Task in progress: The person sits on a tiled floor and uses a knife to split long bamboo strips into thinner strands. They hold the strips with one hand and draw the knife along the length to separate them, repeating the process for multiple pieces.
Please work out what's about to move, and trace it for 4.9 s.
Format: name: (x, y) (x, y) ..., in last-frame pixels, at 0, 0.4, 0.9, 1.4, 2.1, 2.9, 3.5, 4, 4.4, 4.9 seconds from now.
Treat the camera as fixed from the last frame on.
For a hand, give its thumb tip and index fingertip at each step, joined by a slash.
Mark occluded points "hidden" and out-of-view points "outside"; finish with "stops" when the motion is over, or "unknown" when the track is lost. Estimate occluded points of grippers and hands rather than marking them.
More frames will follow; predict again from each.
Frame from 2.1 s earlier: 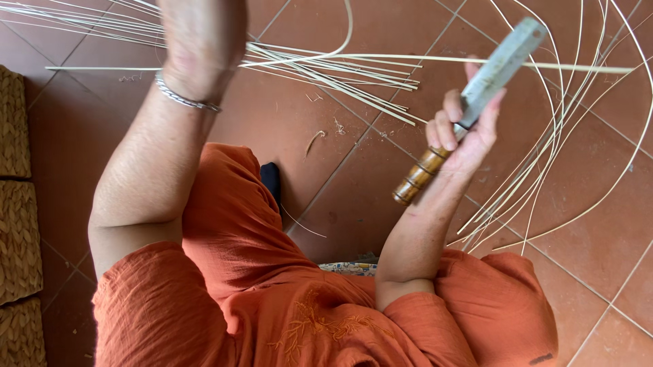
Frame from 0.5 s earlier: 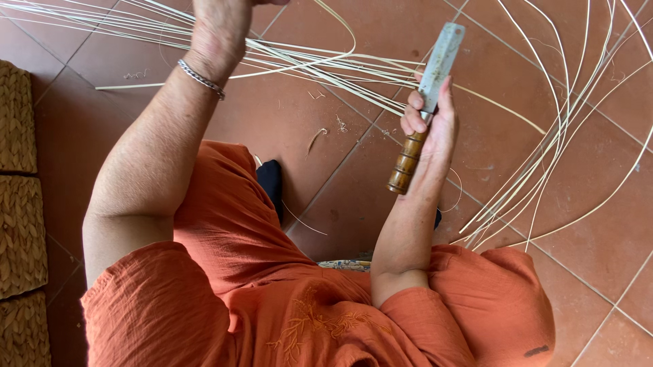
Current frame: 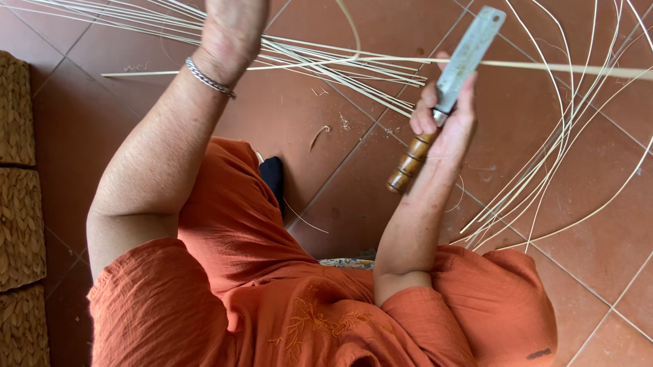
wooden-handled knife: (447, 100) (375, 105) (421, 100) (423, 110) (421, 111) (407, 117) (430, 116) (413, 154) (424, 183) (442, 230)
long pale bamboo strip: (352, 59) (361, 71) (388, 71) (386, 83) (386, 87) (373, 11) (382, 73) (364, 135) (316, 221) (366, 181)
right hand: (481, 77)/(441, 58) (400, 73)/(364, 72) (452, 80)/(410, 64) (451, 102)/(394, 81) (449, 105)/(394, 84) (434, 108)/(404, 75) (463, 104)/(424, 63) (436, 178)/(378, 147) (402, 297)/(365, 251) (466, 244)/(416, 206)

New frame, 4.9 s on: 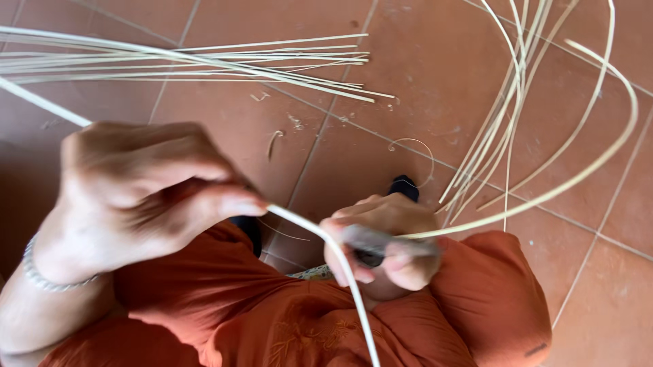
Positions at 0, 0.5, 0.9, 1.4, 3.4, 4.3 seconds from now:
wooden-handled knife: (380, 245) (429, 98) (412, 63) (398, 59) (268, 293) (398, 52)
long pale bamboo strip: (281, 212) (252, 120) (252, 81) (250, 69) (222, 225) (246, 94)
left hand: (247, 198)/(225, 195) (224, 118)/(218, 117) (229, 89)/(229, 84) (230, 73)/(229, 69) unknown
right hand: (410, 252)/(345, 225) (452, 105)/(393, 90) (437, 45)/(398, 30) (423, 31)/(391, 19) (302, 268)/(278, 248) (391, 58)/(383, 53)

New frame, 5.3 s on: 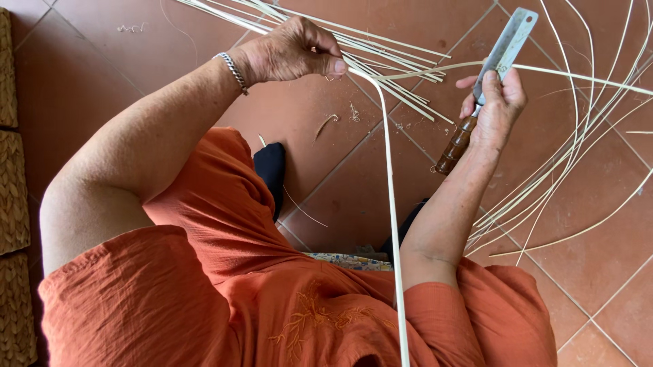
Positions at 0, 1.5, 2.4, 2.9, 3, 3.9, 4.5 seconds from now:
wooden-handled knife: (488, 87) (382, 84) (385, 69) (377, 89) (380, 87) (379, 79) (393, 109)
long pale bamboo strip: (357, 72) (374, 60) (313, 88) (323, 97) (323, 99) (351, 78) (283, 102)
left hand: (342, 71)/(341, 70) (356, 44)/(350, 26) (398, 57)/(387, 56) (404, 73)/(395, 81) (401, 71)/(393, 82) (347, 45)/(347, 67) (258, 71)/(258, 92)
right hand: (492, 66)/(484, 59) (375, 74)/(366, 70) (371, 67)/(370, 68) (363, 79)/(361, 81) (365, 79)/(366, 86) (375, 71)/(368, 72) (392, 101)/(386, 99)

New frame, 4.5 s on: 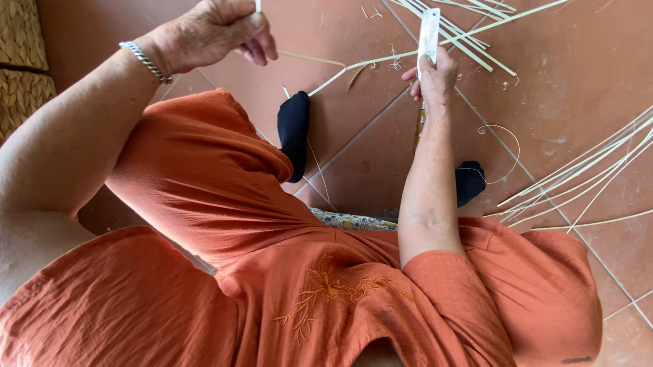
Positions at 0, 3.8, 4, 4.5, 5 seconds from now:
wooden-handled knife: (425, 63) (342, 38) (346, 41) (366, 69) (385, 44)
long pale bamboo strip: (296, 56) outside (330, 19) (337, 30) (349, 12)
left hand: (262, 17)/(265, 44) outside outside outside unknown
right hand: (425, 54)/(418, 51) (329, 30)/(327, 17) (333, 27)/(328, 21) (354, 22)/(347, 19) (389, 42)/(379, 55)

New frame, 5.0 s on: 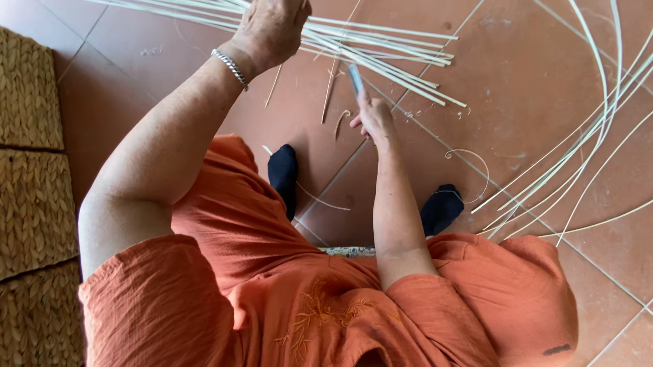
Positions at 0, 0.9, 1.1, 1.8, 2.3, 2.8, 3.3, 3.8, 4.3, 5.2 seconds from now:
wooden-handled knife: (360, 92) (412, 100) (403, 133) (446, 73) (425, 78) (430, 100) (433, 100) (434, 105) (433, 106) (431, 100)
long pale bamboo strip: (322, 70) (339, 36) outside outside outside (267, 2) outside (274, 9) (270, 16) (267, 12)
right hand: (362, 89)/(357, 101) (419, 66)/(417, 70) (436, 88)/(420, 98) (481, 67)/(468, 17) (458, 77)/(426, 31) (455, 107)/(429, 48) (460, 110)/(428, 60) (460, 113)/(427, 61) (461, 114)/(424, 67) (460, 103)/(410, 88)

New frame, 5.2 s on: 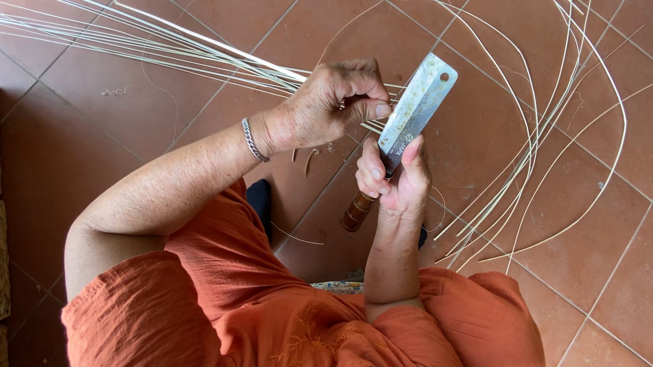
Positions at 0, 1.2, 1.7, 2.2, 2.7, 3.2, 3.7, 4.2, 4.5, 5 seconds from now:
wooden-handled knife: (402, 139) (410, 136) (403, 136) (400, 128) (402, 129) (414, 145) (465, 182) (536, 234) (543, 184) (515, 135)
long pale bamboo strip: (260, 61) (256, 75) (260, 73) (252, 86) (257, 81) (286, 80) (311, 125) (284, 131) (381, 173) (371, 141)
left hand: (384, 114)/(384, 109) (374, 115)/(376, 111) (376, 112)/(373, 111) (367, 111)/(366, 111) (364, 111)/(374, 111) (375, 148)/(381, 147) (386, 275)/(410, 263) (411, 246)/(389, 212) (369, 174)/(337, 160) (369, 136)/(359, 133)
right hand: (426, 142)/(384, 128) (433, 132)/(386, 112) (426, 132)/(381, 115) (422, 134)/(386, 100) (418, 140)/(380, 104) (428, 180)/(384, 140) (501, 297)/(445, 264) (519, 263)/(481, 219) (545, 209)/(522, 173) (529, 144)/(516, 110)

